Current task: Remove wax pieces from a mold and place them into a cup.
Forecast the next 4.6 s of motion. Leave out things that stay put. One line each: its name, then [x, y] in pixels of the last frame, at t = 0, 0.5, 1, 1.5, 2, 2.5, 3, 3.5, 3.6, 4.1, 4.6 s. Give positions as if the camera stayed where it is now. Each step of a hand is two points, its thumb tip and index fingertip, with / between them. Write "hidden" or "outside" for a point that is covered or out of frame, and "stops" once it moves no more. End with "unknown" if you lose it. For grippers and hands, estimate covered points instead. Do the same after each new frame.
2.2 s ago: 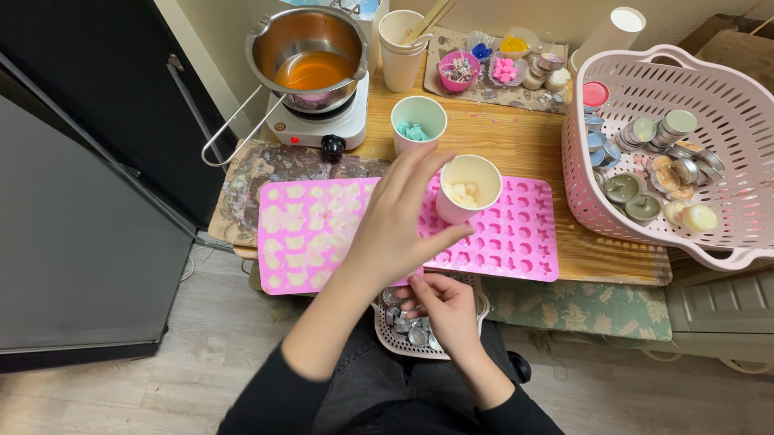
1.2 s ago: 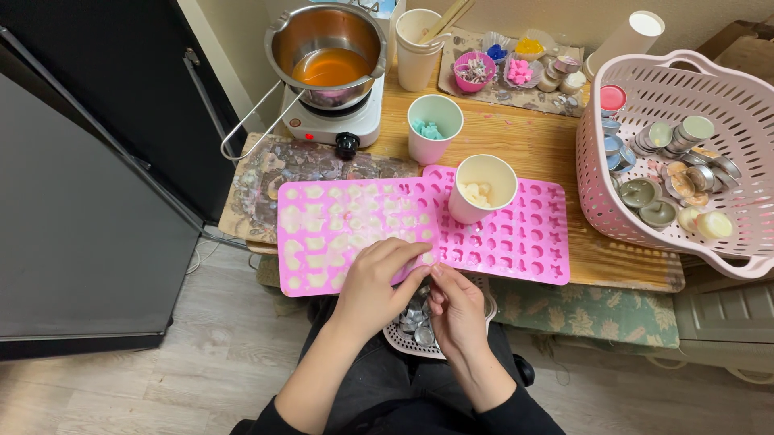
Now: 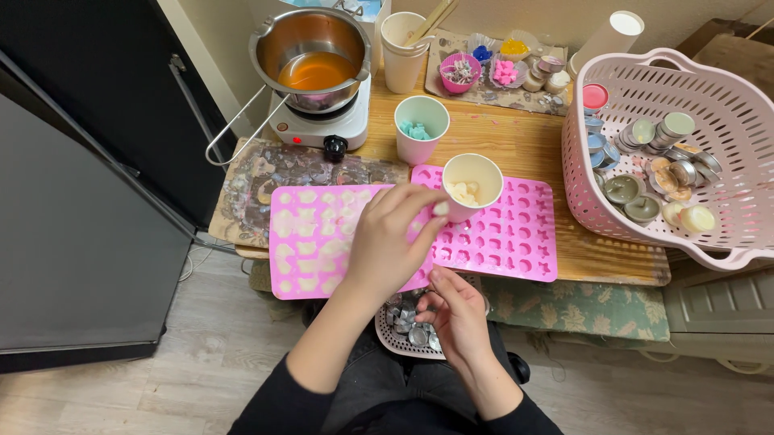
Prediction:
left hand: [443, 221]/[441, 198] [452, 212]/[447, 177] [411, 288]/[411, 260] [414, 284]/[412, 274] [428, 246]/[420, 241] [480, 181]/[468, 175] [423, 267]/[421, 248] [420, 268]/[417, 251] [419, 269]/[418, 251] [427, 256]/[422, 237] [470, 193]/[462, 163]

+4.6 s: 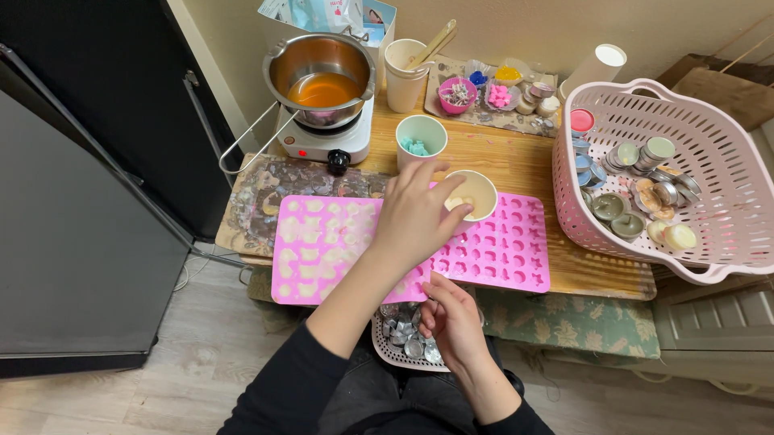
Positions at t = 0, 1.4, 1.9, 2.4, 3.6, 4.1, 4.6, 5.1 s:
small cream wax piece: hidden [415, 263] [421, 245] [459, 200] hidden hidden hidden hidden
small cream wax piece: [413, 229] [413, 229] [413, 229] [413, 229] [413, 229] [408, 255] [411, 253] [453, 202]
left hand: [469, 209]/[462, 180] [416, 273]/[415, 256] [422, 251]/[418, 238] [461, 211]/[455, 195] [410, 261]/[412, 238] [415, 264]/[415, 244] [416, 259]/[416, 245] [458, 211]/[456, 190]
right hand: [430, 288]/[424, 282] [422, 277]/[417, 266] [431, 274]/[418, 272] [430, 279]/[416, 269] [423, 262]/[415, 259] [421, 270]/[418, 255] [423, 271]/[420, 258] [431, 269]/[420, 270]

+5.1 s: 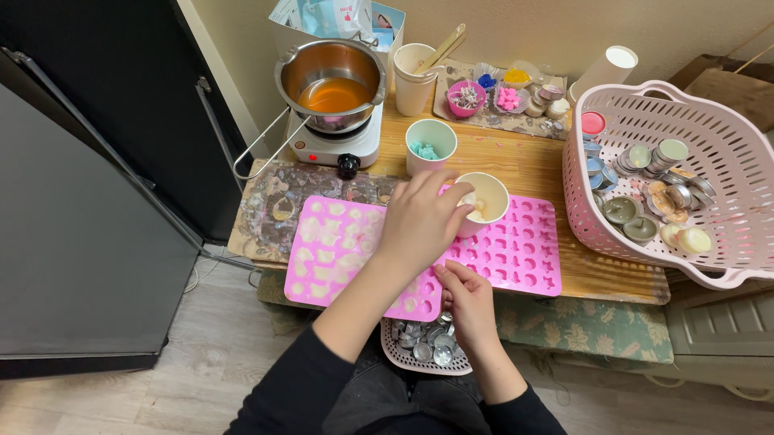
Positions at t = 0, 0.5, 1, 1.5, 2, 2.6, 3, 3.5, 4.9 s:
pink silicone mold filled with cream wax: [366, 257] [366, 254] [365, 246] stops
small cream wax piece: [410, 304] [410, 304] [410, 304] [410, 304] [414, 280] [413, 277] [415, 275] [413, 280] [421, 276]
left hand: [469, 211]/[467, 190] [398, 321]/[401, 330] [401, 297]/[409, 290] [407, 297]/[414, 286] [402, 289]/[416, 296] [399, 285]/[416, 293] [401, 283]/[416, 285] [397, 291]/[412, 293] [405, 288]/[413, 285]
right hand: [441, 269]/[431, 269] [431, 280]/[423, 269] [439, 281]/[442, 256] [422, 310]/[427, 280] [420, 305]/[426, 278] [420, 299]/[426, 275] [417, 298]/[423, 273] [415, 291]/[421, 279] [430, 276]/[433, 270]

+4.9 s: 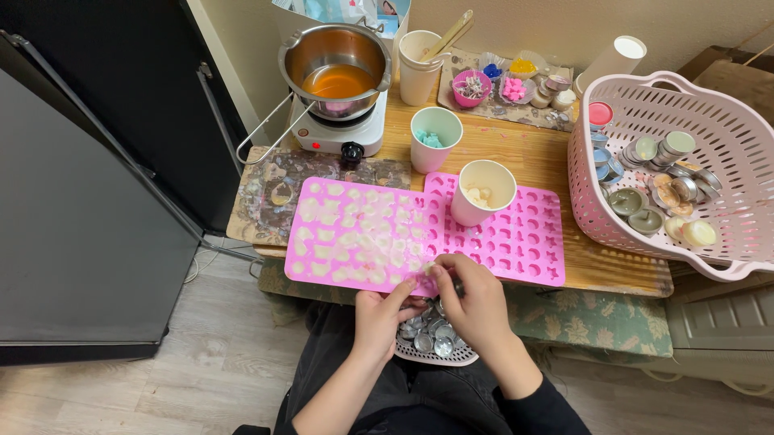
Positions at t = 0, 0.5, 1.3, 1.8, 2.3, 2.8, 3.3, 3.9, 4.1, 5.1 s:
small cream wax piece: [429, 269] [502, 200] hidden hidden hidden hidden hidden hidden hidden hidden
small cream wax piece: [415, 265] [415, 265] [415, 265] [415, 265] [412, 268] [412, 269] [413, 266] [414, 265] [415, 263] [495, 188]
left hand: [408, 281]/[416, 279] [407, 281]/[414, 291] [405, 282]/[411, 273] [404, 275]/[403, 264] [399, 272]/[399, 260] [399, 275]/[402, 264] [399, 274]/[403, 263] [398, 275]/[402, 263] [400, 275]/[405, 264] [395, 280]/[396, 270]
right hand: [435, 269]/[437, 264] [513, 203]/[515, 203] [431, 269]/[435, 252] [417, 290]/[426, 258] [413, 287]/[422, 260] [411, 285]/[420, 263] [410, 273]/[421, 260] [412, 271]/[421, 260] [411, 270]/[421, 259] [497, 190]/[500, 185]

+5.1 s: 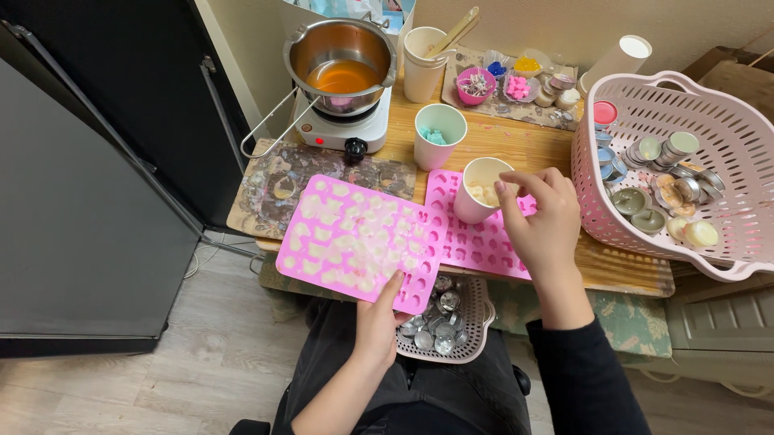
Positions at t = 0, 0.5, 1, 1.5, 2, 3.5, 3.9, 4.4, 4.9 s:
pink silicone mold filled with cream wax: [362, 242] [360, 244] [361, 245] [361, 245] [362, 246] [362, 250] [365, 252] [377, 247] [380, 246]
small cream wax piece: [410, 262] [410, 262] [406, 268] [406, 269] [409, 268] [506, 183] hidden hidden hidden
left hand: [398, 275]/[399, 266] [397, 276]/[389, 258] [393, 275]/[385, 260] [391, 276]/[388, 263] [395, 275]/[395, 263] [382, 284]/[399, 274] [394, 290]/[403, 280] [412, 298]/[416, 304] [429, 269]/[429, 241]
right hand: [502, 186]/[505, 181] [415, 284]/[419, 261] [405, 286]/[415, 264] [401, 281]/[417, 264] [406, 274]/[417, 266] [507, 185]/[510, 183] [451, 272]/[451, 292] [441, 271]/[431, 275] [443, 272]/[431, 270]

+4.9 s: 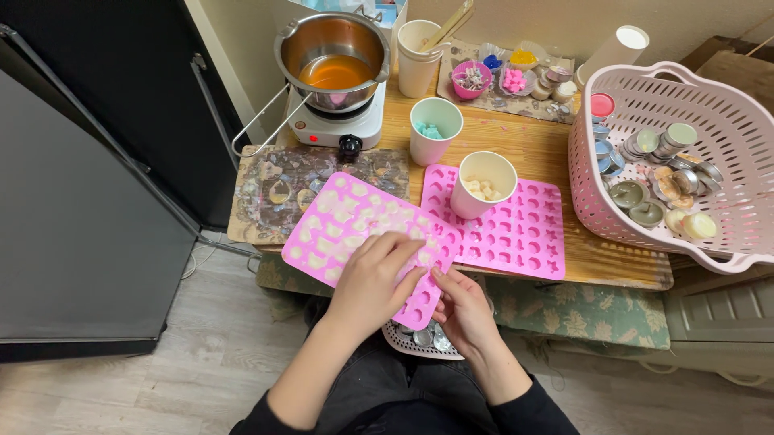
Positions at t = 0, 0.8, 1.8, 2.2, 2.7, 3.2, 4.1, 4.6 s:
pink silicone mold filled with cream wax: [373, 248] [381, 250] [397, 254] [397, 254] [396, 254] [397, 256] [400, 258] [422, 261]
small cream wax piece: [424, 257] [430, 257] [497, 183] hidden hidden hidden hidden hidden
small cream wax piece: [432, 244] [432, 244] [432, 244] [432, 244] [461, 236] [463, 237] [513, 175] hidden
left hand: [422, 271]/[421, 243] [431, 270]/[427, 254] [489, 190]/[486, 166] [460, 263]/[456, 237] [453, 254]/[452, 236] [456, 253]/[453, 240] [492, 188]/[489, 180] [391, 226]/[377, 231]
right hand: [437, 272]/[426, 270] [437, 275]/[425, 271] [466, 276]/[460, 282] [467, 273]/[453, 266] [463, 258]/[451, 250] [463, 260]/[451, 249] [473, 262]/[466, 272] [493, 260]/[480, 255]

